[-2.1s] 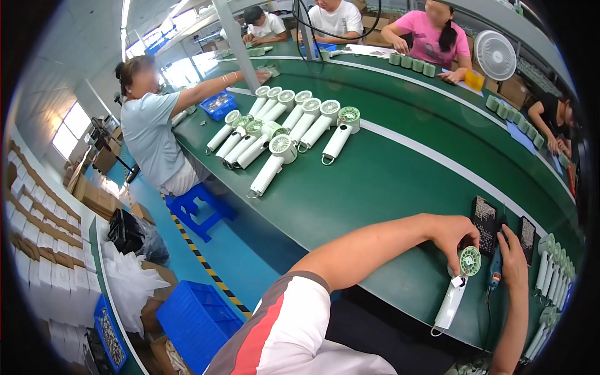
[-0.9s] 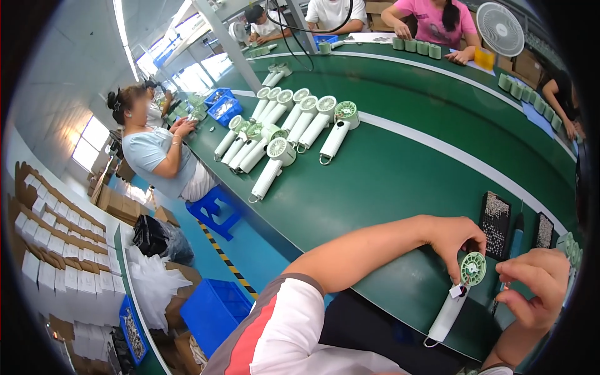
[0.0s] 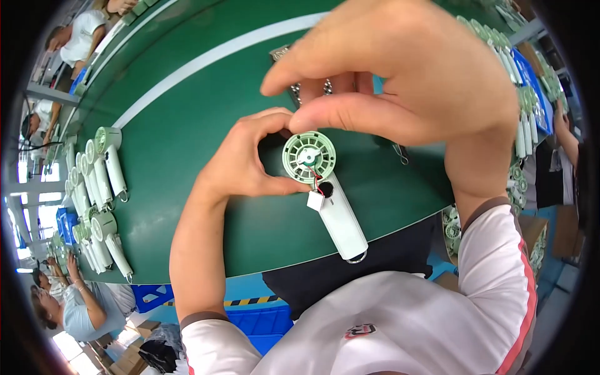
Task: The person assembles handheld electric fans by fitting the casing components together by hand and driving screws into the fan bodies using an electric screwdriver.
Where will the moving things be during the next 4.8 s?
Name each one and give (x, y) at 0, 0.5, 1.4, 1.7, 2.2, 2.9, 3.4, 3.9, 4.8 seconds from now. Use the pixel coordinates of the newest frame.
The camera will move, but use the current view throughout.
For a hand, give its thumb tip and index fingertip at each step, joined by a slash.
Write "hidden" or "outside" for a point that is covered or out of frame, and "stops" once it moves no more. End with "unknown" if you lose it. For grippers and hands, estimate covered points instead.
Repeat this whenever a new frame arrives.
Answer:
white and green handheld fan: (330, 195) (253, 159) (287, 93) (298, 95) (297, 101) (283, 112) (261, 137) (262, 117) (519, 139)
left hand: (301, 189)/(307, 131) (255, 115)/(235, 84) (275, 134)/(191, 71) (263, 134)/(195, 77) (256, 135)/(186, 79) (261, 131)/(176, 77) (247, 118)/(179, 96) (226, 113)/(173, 93) (262, 111)/(218, 71)
right hand: (315, 116)/(290, 87) (376, 216)/(313, 95) (365, 93)/(345, 59) (355, 103)/(338, 66) (347, 119)/(336, 70) (338, 142)/(341, 89) (333, 166)/(315, 158) (315, 129)/(304, 89) (502, 150)/(514, 144)

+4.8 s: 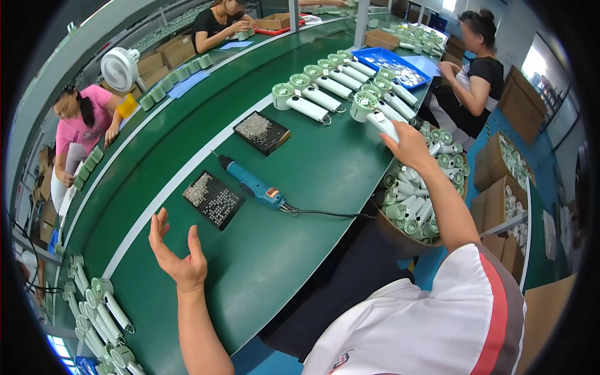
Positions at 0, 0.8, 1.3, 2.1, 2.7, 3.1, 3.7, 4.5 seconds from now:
white and green handheld fan: (136, 371) (136, 371) (136, 371) (137, 367) (123, 297) (162, 221) (177, 251) (208, 252)
left hand: (191, 229)/(154, 214) (241, 220)/(215, 197) (108, 298)/(100, 298) (143, 360)/(141, 367) (124, 290)/(128, 283) (170, 221)/(166, 211) (202, 263)/(182, 219) (226, 246)/(197, 214)
right hand: (383, 136)/(391, 122) (326, 117)/(325, 104) (267, 127)/(259, 125) (270, 135)/(259, 132) (249, 154)/(240, 155) (217, 246)/(196, 210) (226, 242)/(202, 226) (233, 242)/(225, 221)

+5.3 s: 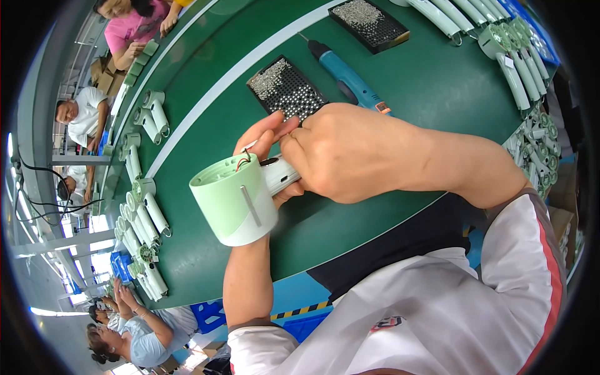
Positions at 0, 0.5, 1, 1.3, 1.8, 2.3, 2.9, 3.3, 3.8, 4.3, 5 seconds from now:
white and green handheld fan: (270, 180) (268, 168) (300, 236) (304, 230) (304, 226) (305, 224) (305, 224) (302, 226) (288, 230) (270, 274) (261, 292)
left hand: (292, 181)/(271, 119) (305, 196)/(257, 126) (308, 237)/(291, 220) (311, 233)/(299, 216) (317, 228)/(298, 211) (313, 227)/(296, 209) (305, 225)/(297, 211) (302, 223)/(295, 211) (311, 261)/(287, 255) (303, 251)/(309, 232) (273, 259)/(277, 234)
right hand: (309, 174)/(311, 154) (304, 171)/(311, 139) (331, 218)/(334, 198) (335, 219)/(337, 198) (335, 216)/(342, 194) (334, 216)/(339, 196) (337, 221)/(345, 206) (334, 216)/(334, 198) (327, 224)/(321, 202) (323, 247)/(307, 232) (313, 251)/(293, 226)

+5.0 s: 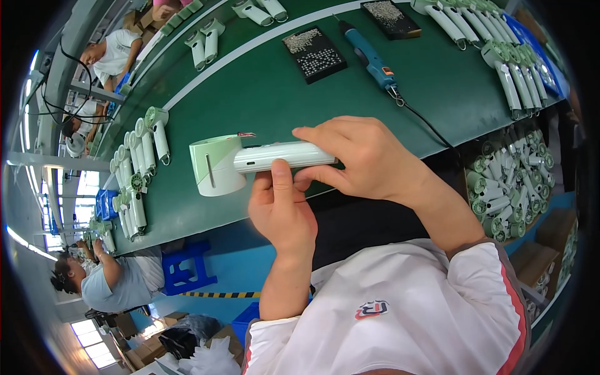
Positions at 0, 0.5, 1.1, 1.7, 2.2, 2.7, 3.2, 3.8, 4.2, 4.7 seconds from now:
white and green handheld fan: (262, 159) (266, 157) (272, 155) (267, 142) (256, 161) (252, 165) (245, 149) (233, 183) (235, 183) (249, 143)
left hand: (274, 162)/(282, 146) (291, 159)/(296, 145) (301, 155)/(301, 146) (280, 149)/(288, 138) (285, 171)/(277, 152) (273, 179)/(275, 145) (268, 167)/(283, 147) (269, 209)/(272, 169) (273, 217)/(277, 177) (270, 168)/(291, 149)
right hand: (312, 167)/(302, 130) (307, 169)/(301, 139) (312, 169)/(304, 139) (321, 176)/(319, 133) (319, 186)/(316, 144) (312, 184)/(310, 150) (325, 185)/(309, 170) (295, 216)/(299, 188) (298, 217)/(301, 191) (303, 194)/(303, 177)

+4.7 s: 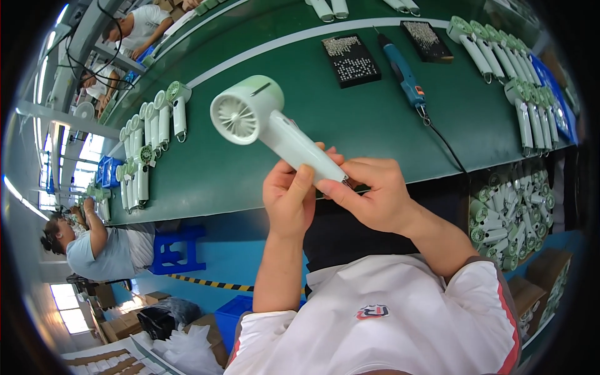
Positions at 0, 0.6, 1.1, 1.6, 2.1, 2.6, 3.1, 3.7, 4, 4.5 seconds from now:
white and green handheld fan: (279, 133) (294, 112) (277, 77) (294, 52) (300, 64) (306, 68) stops
teal electric screwdriver: (402, 73) (402, 73) (402, 73) (408, 75) outside outside (337, 2) (335, 0) outside outside
left hand: (297, 161)/(318, 147) (321, 132)/(328, 132) (294, 85)/(302, 92) (304, 55)/(309, 64) (315, 68)/(322, 82) (321, 74)/(323, 89) (323, 73)/(325, 90) stops
right hand: (323, 192)/(326, 176) (347, 143)/(325, 159) (416, 63)/(403, 47) (408, 73)/(390, 62) outside outside outside outside/(319, 1) (310, 1)/(314, 9) (317, 2)/(317, 6)

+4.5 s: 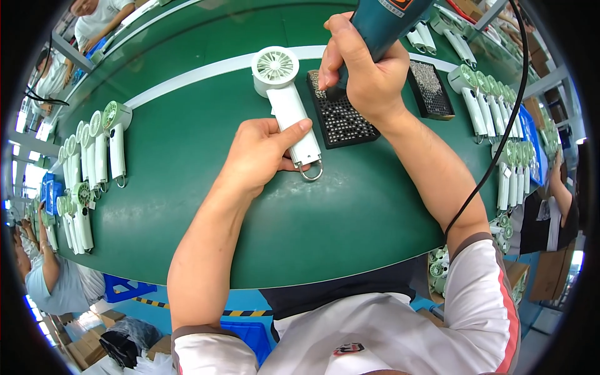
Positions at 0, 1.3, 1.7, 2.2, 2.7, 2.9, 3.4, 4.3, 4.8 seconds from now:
white and green handheld fan: (288, 107) (283, 106) (287, 105) (283, 103) (279, 88) (276, 82) (271, 123) (330, 224) (343, 221)
teal electric screwdriver: (377, 33) (404, 74) (393, 69) (386, 61) (479, 159) (422, 161) (412, 147) (422, 160) (422, 160)
left hand: (310, 121)/(303, 139) (301, 121)/(302, 139) (304, 119)/(306, 137) (304, 120)/(303, 139) (305, 110)/(294, 122) (297, 107)/(279, 111) (281, 152)/(259, 153) (343, 252)/(322, 241) (323, 161)/(308, 156)
right hand: (334, 25)/(328, 29) (343, 84)/(307, 69) (316, 91)/(307, 89) (305, 92)/(310, 100) (430, 158)/(433, 106) (418, 152)/(408, 136) (417, 135)/(396, 120) (351, 195)/(313, 155) (362, 196)/(321, 164)

